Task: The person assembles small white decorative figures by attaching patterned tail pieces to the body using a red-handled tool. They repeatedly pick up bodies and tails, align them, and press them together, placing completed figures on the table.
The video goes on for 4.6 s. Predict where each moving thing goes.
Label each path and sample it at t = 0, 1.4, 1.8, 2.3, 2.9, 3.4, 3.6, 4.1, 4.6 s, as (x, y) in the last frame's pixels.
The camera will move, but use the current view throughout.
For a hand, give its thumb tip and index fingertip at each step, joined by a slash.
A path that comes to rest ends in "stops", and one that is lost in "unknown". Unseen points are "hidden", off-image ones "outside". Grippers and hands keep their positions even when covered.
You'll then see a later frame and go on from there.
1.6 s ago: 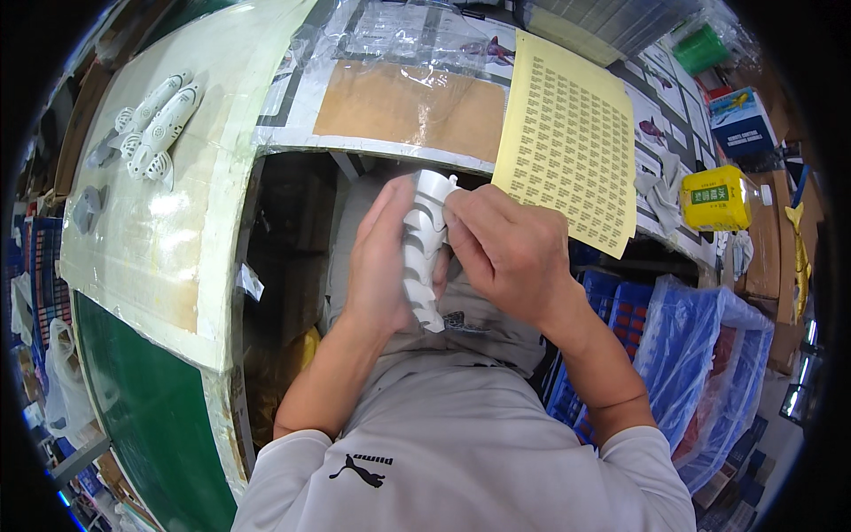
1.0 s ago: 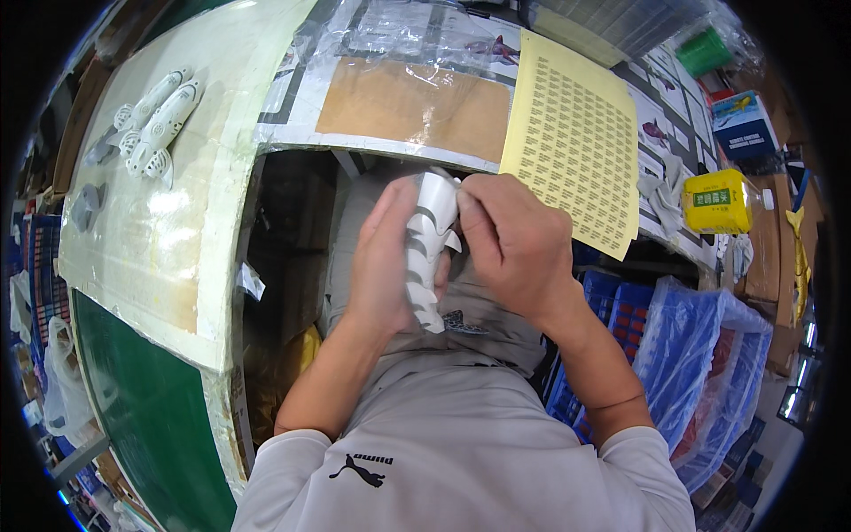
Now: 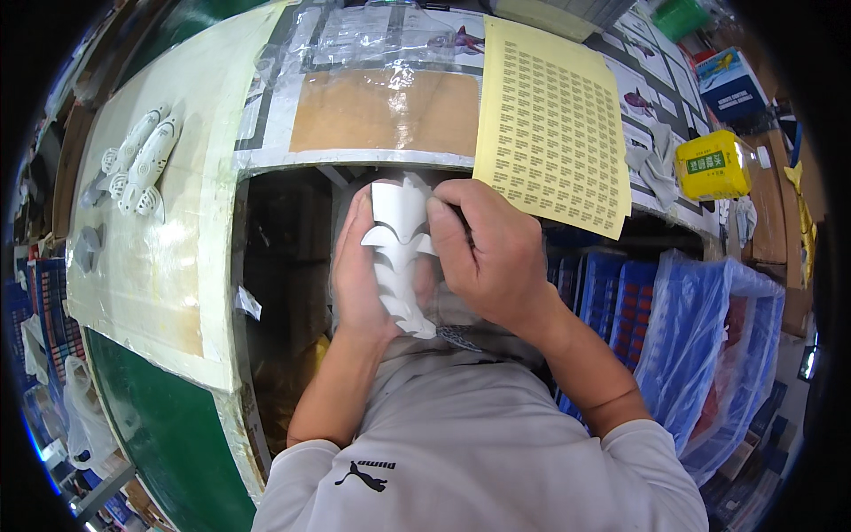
white segmented toy shark tail: (399, 259) (393, 256) (375, 235) (352, 232) (301, 189) (324, 191) (309, 166) (233, 137) hidden
red-handled utility knife: (432, 194) (474, 176) (507, 61) (470, 40) stops
grey wiping cloth: hidden hidden (513, 91) (433, 122) (265, 222) (395, 226) (335, 218) (344, 271) (731, 389)
left hand: (356, 201)/(393, 193) (351, 196)/(411, 203) (326, 176)/(393, 172) (294, 147)/(334, 134) (264, 169)/(309, 142) (242, 136)/(299, 110) (239, 140)/(290, 121) (176, 94)/(221, 70) (175, 78)/(162, 62)
right hand: (440, 207)/(442, 205) (459, 166)/(462, 168) (484, 24)/(491, 32) (280, 131)/(297, 110) (304, 241)/(270, 203) (436, 243)/(432, 228) (353, 277)/(344, 269) (363, 273)/(368, 268) (747, 364)/(754, 354)

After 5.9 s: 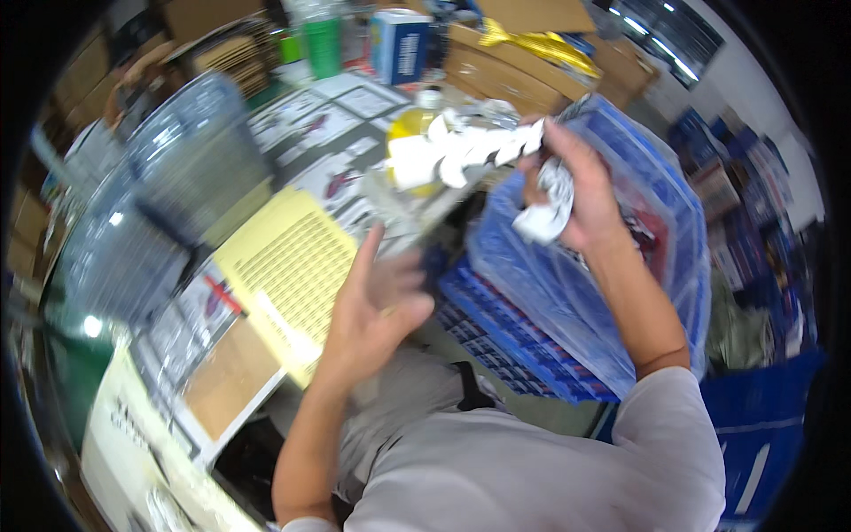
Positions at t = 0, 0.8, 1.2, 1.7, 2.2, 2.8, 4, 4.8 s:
white segmented toy shark tail: (463, 150) (289, 386) (285, 378) (243, 366) (216, 379) (131, 423) hidden (116, 402)
white segmented toy shark tail: hidden hidden hidden hidden hidden hidden (492, 133) (264, 363)
grey wiping cloth: (547, 206) (200, 357) (212, 360) (226, 363) (292, 407) hidden (519, 110) (243, 310)
left hand: (422, 292)/(384, 227) (220, 351)/(233, 324) (226, 349)/(242, 322) (193, 362)/(207, 333) (157, 389)/(163, 353) (109, 393)/(93, 380) (324, 208)/(301, 148) (210, 328)/(252, 313)
right hand: (552, 128)/(522, 132) (214, 376)/(192, 341) (211, 318)/(217, 321) (221, 365)/(217, 318) (303, 416)/(288, 404) (585, 166)/(578, 176) (494, 98)/(504, 107) (222, 284)/(232, 282)

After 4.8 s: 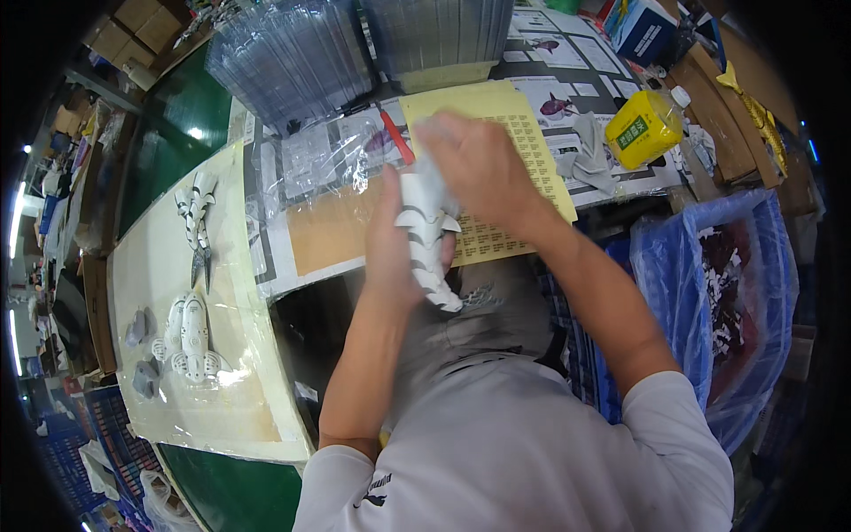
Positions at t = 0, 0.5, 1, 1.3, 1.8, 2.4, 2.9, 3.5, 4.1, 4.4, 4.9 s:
white segmented toy shark tail: (425, 237) (370, 211) (344, 212) (331, 209) (301, 240) (308, 251) (315, 255) (337, 268) (346, 269) (342, 269) (344, 289)
red-handled utility knife: (396, 136) (396, 136) (396, 136) (396, 136) (396, 136) (389, 123) (407, 101) (376, 211) (372, 217) (373, 226) (349, 244)
grey wiping cloth: (433, 173) (373, 233) (433, 242) (338, 264) (484, 219) (423, 160) (432, 147) (415, 268) (401, 267) (402, 268) (379, 284)
left hand: (385, 171)/(440, 181) (322, 175)/(379, 161) (264, 172)/(342, 158) (257, 188)/(329, 167) (245, 212)/(285, 168) (255, 222)/(291, 188) (270, 225)/(307, 210) (287, 228)/(333, 217) (292, 229)/(338, 220) (292, 232)/(335, 224) (294, 244)/(343, 238)
right hand: (430, 135)/(434, 140) (381, 252)/(357, 207) (439, 248)/(439, 207) (363, 287)/(347, 279) (494, 175)/(459, 191) (389, 140)/(409, 132) (407, 115)/(419, 108) (377, 234)/(383, 238) (373, 226)/(376, 233) (371, 232)/(382, 232) (357, 252)/(358, 246)

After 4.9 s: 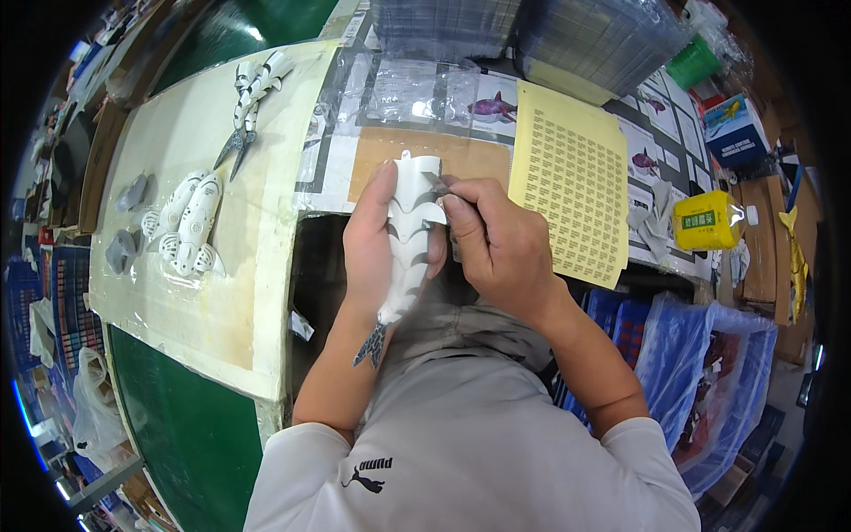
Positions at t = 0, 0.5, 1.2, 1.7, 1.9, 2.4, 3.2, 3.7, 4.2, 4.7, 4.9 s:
white segmented toy shark tail: (412, 237) (411, 241) (408, 241) (404, 242) (403, 244) (400, 247) (397, 245) (395, 244) (393, 242) stops
red-handled utility knife: (449, 193) (448, 197) (446, 195) (439, 201) (440, 199) (434, 203) (434, 200) (442, 204) (451, 208) (460, 213) (426, 222)
left hand: (378, 164)/(436, 183) (378, 173)/(429, 202) (374, 172)/(426, 199) (376, 173)/(420, 194) (378, 176)/(415, 192) (369, 175)/(414, 190) (374, 178)/(406, 185) (369, 175)/(414, 196) (362, 171)/(416, 193) (357, 170)/(386, 169) (359, 173)/(385, 170)
right hand: (449, 205)/(449, 199) (446, 210)/(454, 210) (447, 207)/(457, 213) (442, 215)/(454, 221) (440, 213)/(452, 219) (436, 217)/(446, 218) (436, 215)/(446, 215) (439, 209)/(443, 209) (437, 209)/(437, 199) (452, 219)/(452, 208) (431, 236)/(434, 225)

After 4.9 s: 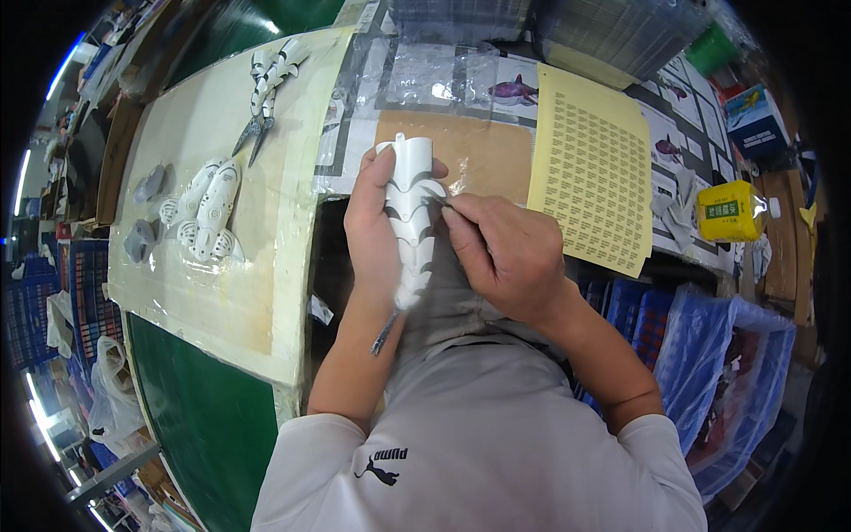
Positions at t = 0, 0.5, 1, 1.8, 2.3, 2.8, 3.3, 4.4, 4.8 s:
left hand: (378, 154)/(404, 151) (382, 157)/(397, 153) (383, 157)/(407, 156) (378, 153)/(422, 153) (381, 153)/(411, 152) stops

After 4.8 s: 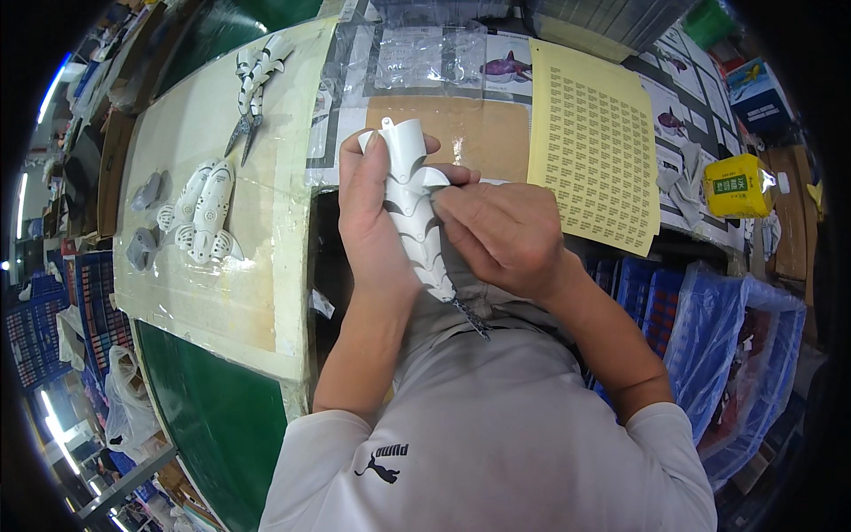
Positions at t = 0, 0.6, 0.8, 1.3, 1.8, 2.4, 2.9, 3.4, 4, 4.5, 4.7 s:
white segmented toy shark tail: (414, 209) (417, 208) (415, 210) (413, 209) (412, 210) (397, 206) (391, 192) (384, 179) (450, 131) (483, 144) (462, 167)
red-handled utility knife: (433, 194) (437, 195) (439, 195) (437, 195) (436, 196) (453, 194) (472, 213) (447, 248) (486, 195) (483, 193) (465, 201)
grey wiping cloth: hidden hidden hidden hidden hidden (467, 244) (477, 265) (462, 297) (487, 253) (487, 248) (477, 250)
left hand: (368, 142)/(393, 139) (371, 142)/(395, 138) (368, 142)/(394, 141) (366, 146)/(397, 142) (366, 145)/(395, 143) (351, 141)/(400, 136) (339, 132)/(377, 127) (332, 126)/(372, 110) (414, 144)/(434, 123) (416, 195)/(446, 200) (408, 207)/(425, 195)
right hand: (448, 212)/(446, 201) (450, 212)/(450, 201) (452, 213)/(449, 199) (451, 215)/(450, 202) (447, 215)/(445, 204) (461, 204)/(458, 192) (465, 212)/(460, 214) (440, 257)/(439, 253) (459, 212)/(465, 184) (464, 202)/(467, 180) (464, 208)/(461, 198)

